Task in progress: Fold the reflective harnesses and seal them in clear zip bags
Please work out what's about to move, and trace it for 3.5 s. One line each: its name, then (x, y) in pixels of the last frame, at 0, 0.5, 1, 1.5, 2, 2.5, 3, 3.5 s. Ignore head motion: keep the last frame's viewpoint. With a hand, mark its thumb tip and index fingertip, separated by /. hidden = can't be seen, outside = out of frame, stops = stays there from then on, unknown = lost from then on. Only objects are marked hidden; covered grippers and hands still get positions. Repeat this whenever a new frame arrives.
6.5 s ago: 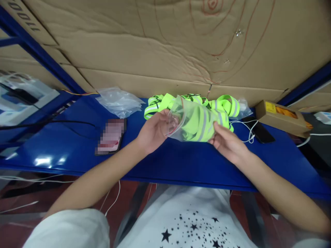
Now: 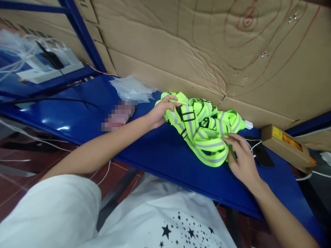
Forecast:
neon green reflective harness: (199, 134) (197, 135) (192, 133) (199, 138) (195, 137) (191, 142) (198, 144) (198, 144)
left hand: (174, 111)/(176, 101) (180, 122)/(184, 106) (185, 132)/(191, 110) (183, 138)/(197, 141) (186, 156)/(181, 141) (191, 147)/(194, 137) (188, 148)/(193, 139) (190, 148)/(193, 140)
right hand: (229, 150)/(221, 138) (183, 170)/(174, 161) (194, 137)/(200, 120) (198, 152)/(208, 119) (203, 144)/(197, 132) (196, 148)/(191, 140) (195, 146)/(195, 132) (195, 146)/(195, 133)

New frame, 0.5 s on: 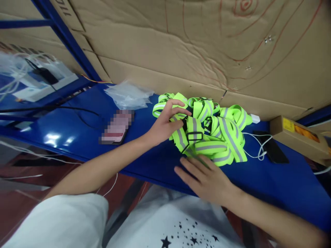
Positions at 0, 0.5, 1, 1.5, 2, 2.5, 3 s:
neon green reflective harness: (202, 140) (195, 138) (204, 142) (199, 143) (195, 148) (203, 148) (203, 148)
left hand: (182, 127)/(184, 109) (188, 138)/(192, 114) (186, 144)/(201, 147) (191, 165)/(184, 149) (196, 154)/(199, 143) stops
right hand: (190, 178)/(179, 170) (198, 142)/(203, 123) (204, 162)/(213, 124) (208, 149)/(201, 139) (202, 154)/(195, 147) (200, 150)/(199, 135) (200, 150)/(198, 136)

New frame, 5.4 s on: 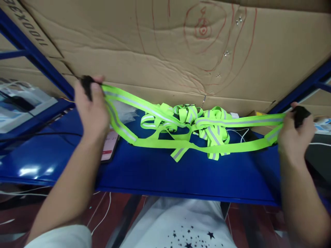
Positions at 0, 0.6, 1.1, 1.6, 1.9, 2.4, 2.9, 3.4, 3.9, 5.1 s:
neon green reflective harness: (185, 134) (186, 135) (183, 134) (182, 133) (186, 137) (188, 151) (189, 154) (188, 156) (184, 147) (181, 158)
left hand: (97, 85)/(102, 81) (179, 144)/(194, 133) (181, 143)/(194, 132) (183, 146)/(200, 136) (190, 156)/(195, 124) (188, 172)/(189, 147) (190, 172)/(191, 154) (202, 170)/(199, 162) unknown
right hand: (290, 113)/(293, 102) (203, 148)/(193, 134) (201, 149)/(192, 135) (197, 151)/(188, 132) (199, 150)/(193, 127) (203, 175)/(193, 136) (211, 166)/(200, 168) (195, 162)/(187, 166) (196, 158)/(196, 139) (192, 158)/(177, 152)

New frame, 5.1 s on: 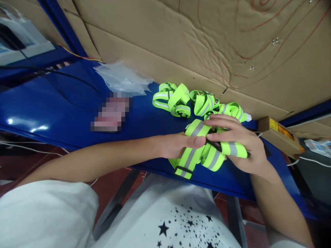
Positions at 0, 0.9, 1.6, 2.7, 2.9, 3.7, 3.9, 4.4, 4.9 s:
neon green reflective harness: (206, 146) (213, 138) (204, 139) (207, 148) (210, 147) (208, 135) (199, 121) (196, 115) (196, 114)
left hand: (210, 140)/(221, 149) (220, 161)/(220, 150) (214, 139)/(219, 133) (205, 160)/(227, 117) (199, 141)/(225, 114) (208, 117)/(213, 118) (200, 105)/(204, 103) (196, 99)/(199, 94) (196, 101)/(199, 94)
right hand: (218, 148)/(209, 139) (210, 142)/(220, 120) (218, 144)/(214, 120) (216, 152)/(212, 134) (217, 151)/(211, 136) (225, 136)/(231, 122) (198, 143)/(204, 137) (198, 137)/(202, 141) (210, 132)/(208, 136)

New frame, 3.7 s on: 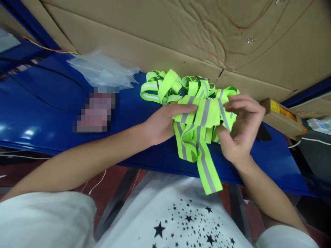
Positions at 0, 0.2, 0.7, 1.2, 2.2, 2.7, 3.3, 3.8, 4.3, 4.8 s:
neon green reflective harness: (200, 126) (190, 111) (187, 105) (187, 104) (202, 119) (202, 121) (213, 130) (205, 136) (195, 132) (199, 129)
left hand: (199, 106)/(205, 106) (189, 92)/(194, 90) (183, 85)/(187, 79) (185, 88)/(187, 79) (208, 119)/(200, 90) (209, 121)/(198, 95) (195, 102)/(215, 117) (200, 134)/(202, 112) (203, 131)/(201, 110) (205, 134)/(207, 110)
right hand: (219, 125)/(226, 108) (191, 136)/(197, 128) (192, 129)/(197, 133) (205, 122)/(203, 127) (210, 121)/(221, 96) (206, 118)/(211, 102) (210, 123)/(219, 105) (213, 149)/(206, 119) (193, 136)/(192, 112) (203, 119)/(193, 116)

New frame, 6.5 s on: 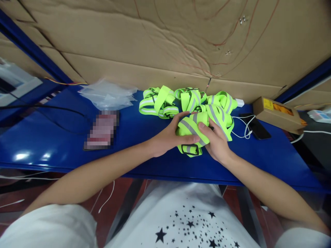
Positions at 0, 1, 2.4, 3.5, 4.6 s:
left hand: (201, 138)/(194, 114) (195, 140)/(187, 111) (192, 145)/(193, 116) (196, 132)/(192, 100) unknown
right hand: (198, 123)/(192, 113) (190, 129)/(189, 118) (181, 140)/(185, 123) (187, 130)/(187, 125) (189, 125)/(189, 121)

